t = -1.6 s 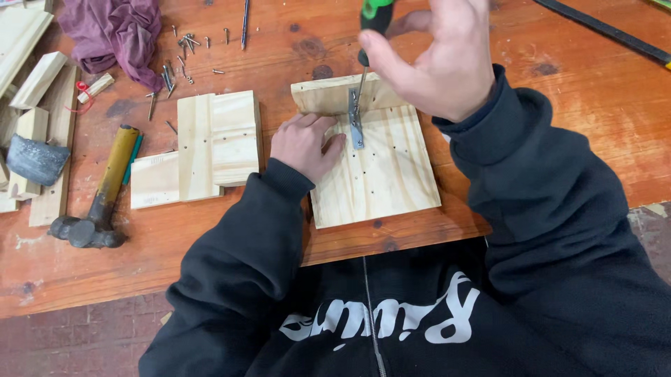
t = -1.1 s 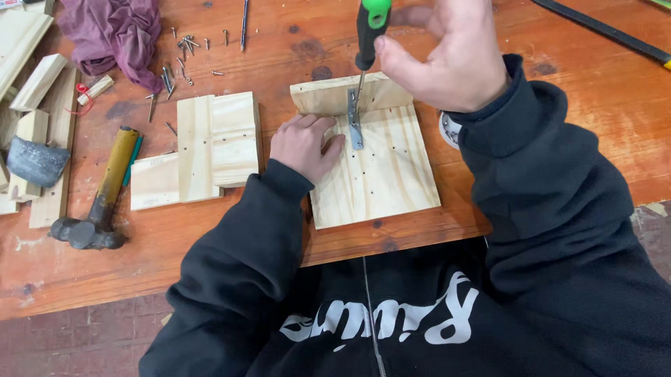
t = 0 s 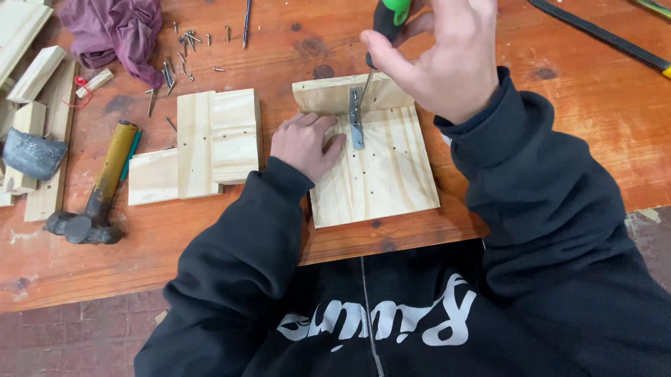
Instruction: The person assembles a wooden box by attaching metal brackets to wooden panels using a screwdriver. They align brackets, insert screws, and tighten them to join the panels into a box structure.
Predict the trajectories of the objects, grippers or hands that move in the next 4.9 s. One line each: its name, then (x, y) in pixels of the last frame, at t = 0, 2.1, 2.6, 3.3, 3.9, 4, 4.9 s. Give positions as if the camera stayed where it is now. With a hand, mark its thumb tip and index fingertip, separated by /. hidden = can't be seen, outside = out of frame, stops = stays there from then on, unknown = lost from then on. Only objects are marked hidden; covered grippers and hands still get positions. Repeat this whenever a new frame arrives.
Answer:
green and black screwdriver: (375, 54) hidden hidden (490, 138) (441, 149) (441, 149) (438, 139)
L-shaped wooden panel assembly: (367, 152) (367, 152) (367, 152) (367, 152) (367, 152) (367, 152) (356, 130)
left hand: (342, 138)/(333, 125) (341, 138)/(334, 126) (342, 140)/(334, 127) (347, 150)/(332, 131) (351, 206)/(336, 174) (352, 217)/(337, 181) (349, 202)/(345, 186)

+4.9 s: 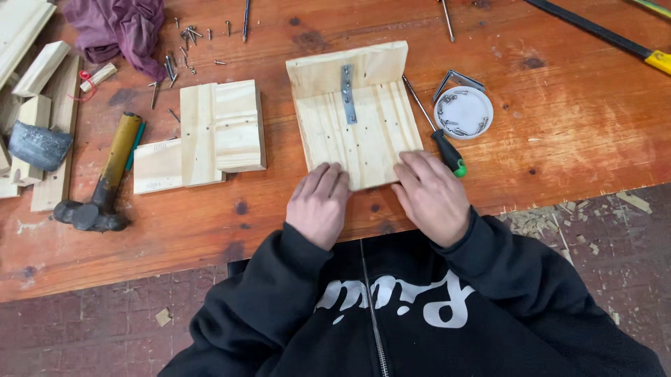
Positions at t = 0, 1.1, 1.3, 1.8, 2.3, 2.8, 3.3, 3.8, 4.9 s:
L-shaped wooden panel assembly: (354, 119) (336, 44) stops
left hand: (348, 189)/(345, 174) (339, 120)/(322, 94) (340, 120)/(322, 94) (341, 122)/(322, 94) (341, 138)/(326, 113) (286, 158)/(264, 138) (242, 170)/(193, 146) (256, 168)/(215, 144) (249, 176)/(199, 145)
right hand: (392, 184)/(394, 166) (354, 125)/(371, 88) (354, 127)/(371, 88) (354, 130)/(370, 90) (354, 133)/(359, 113) (316, 158)/(314, 142) (251, 158)/(245, 144) (232, 120)/(240, 86) (239, 119)/(241, 90)

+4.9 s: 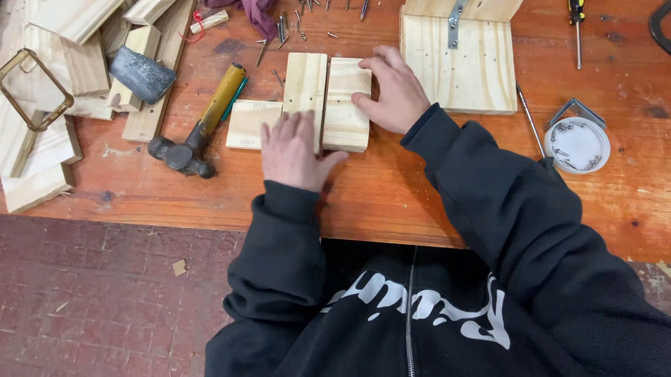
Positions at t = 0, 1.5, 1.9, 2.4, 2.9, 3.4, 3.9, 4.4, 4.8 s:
narrow wooden plank: (304, 99) (446, 114) (463, 169) stops
metal L-bracket: (574, 103) (574, 103) (574, 103) (574, 103) (574, 103) (573, 101) (604, 90) (500, 163) (498, 162)
left hand: (348, 155)/(308, 112) (449, 194)/(420, 136) (463, 205)/(464, 152) (469, 208)/(476, 150) (499, 193)/(508, 134) (499, 190)/(506, 138) (491, 191)/(499, 138) (480, 192)/(480, 143) (465, 169)/(467, 156)
right hand: (354, 96)/(362, 67) (468, 118)/(489, 87) (488, 165)/(496, 135) (505, 172)/(506, 154) (588, 104)/(598, 96) (584, 100)/(582, 98) (618, 87)/(619, 91) (514, 155)/(515, 155) (507, 166)/(508, 150)

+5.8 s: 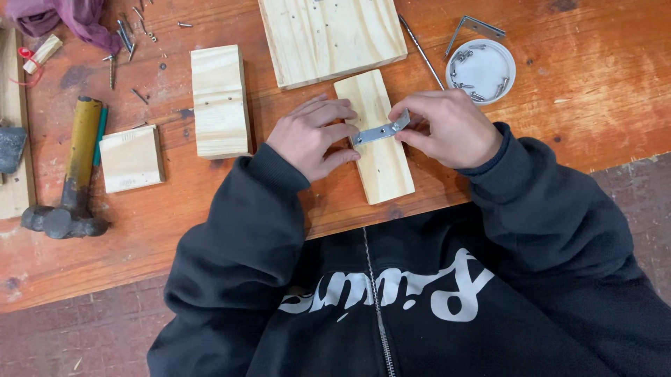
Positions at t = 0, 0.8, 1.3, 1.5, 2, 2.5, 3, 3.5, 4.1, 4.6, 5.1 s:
small metal screw: hidden hidden hidden hidden (457, 62) (389, 120) (386, 127) stops
left hand: (360, 155)/(356, 133) (361, 155)/(356, 134) (364, 151)/(365, 124) (363, 153)/(364, 124) (366, 156)/(368, 130) (370, 169)/(368, 140) stops
right hand: (400, 133)/(393, 118) (408, 130)/(398, 111) (467, 81)/(465, 72) (465, 86)/(459, 79) (462, 70)/(450, 57) (389, 122)/(384, 115) (392, 129)/(377, 107) (394, 126)/(374, 104) (390, 128)/(373, 105) (384, 133)/(370, 102) (385, 133)/(367, 102)

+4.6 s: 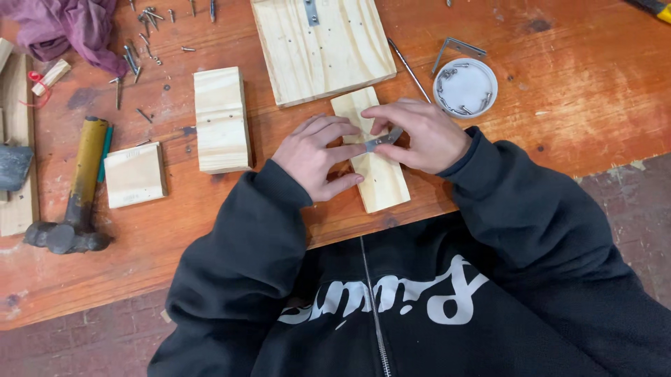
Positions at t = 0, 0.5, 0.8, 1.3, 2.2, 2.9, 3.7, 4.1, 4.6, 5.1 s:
green and black screwdriver: (426, 96) (426, 96) (426, 96) (426, 96) (490, 51) (424, 80) (398, 80) (401, 78) (397, 83) (411, 74)
left hand: (362, 178)/(362, 152) (362, 177)/(363, 152) (363, 176)/(363, 151) (369, 181)/(367, 151) (377, 193)/(377, 146) stops
right hand: (377, 145)/(362, 117) (378, 145)/(360, 117) (378, 143)/(362, 116) (432, 128)/(444, 105) (509, 38)/outside (409, 70)/(471, 11) (395, 77)/(410, 17) (399, 74)/(423, 17) (402, 76)/(424, 29) (388, 69)/(434, 18)

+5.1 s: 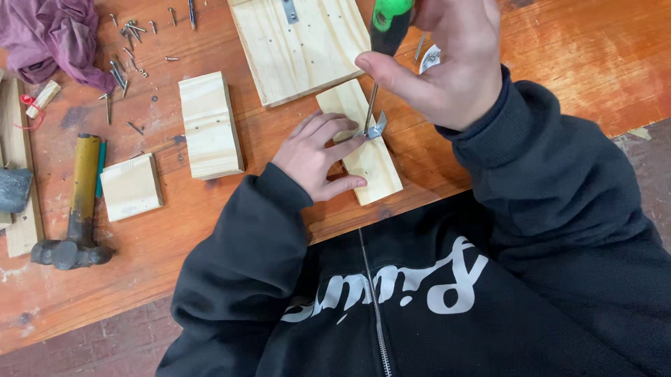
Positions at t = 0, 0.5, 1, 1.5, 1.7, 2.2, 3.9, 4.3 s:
green and black screwdriver: (382, 61) (367, 77) (371, 72) (367, 82) (378, 71) (366, 78) hidden (436, 72)
left hand: (368, 183)/(364, 138) (368, 182)/(364, 137) (365, 178)/(360, 135) (365, 177)/(360, 137) (364, 176)/(361, 137) (365, 177)/(361, 136) (361, 175)/(352, 132) (363, 175)/(350, 131)
right hand: (357, 57)/(395, 1) (349, 81)/(362, 29) (360, 76)/(377, 14) (362, 81)/(367, 26) (353, 76)/(394, 17) (359, 72)/(369, 7) unknown

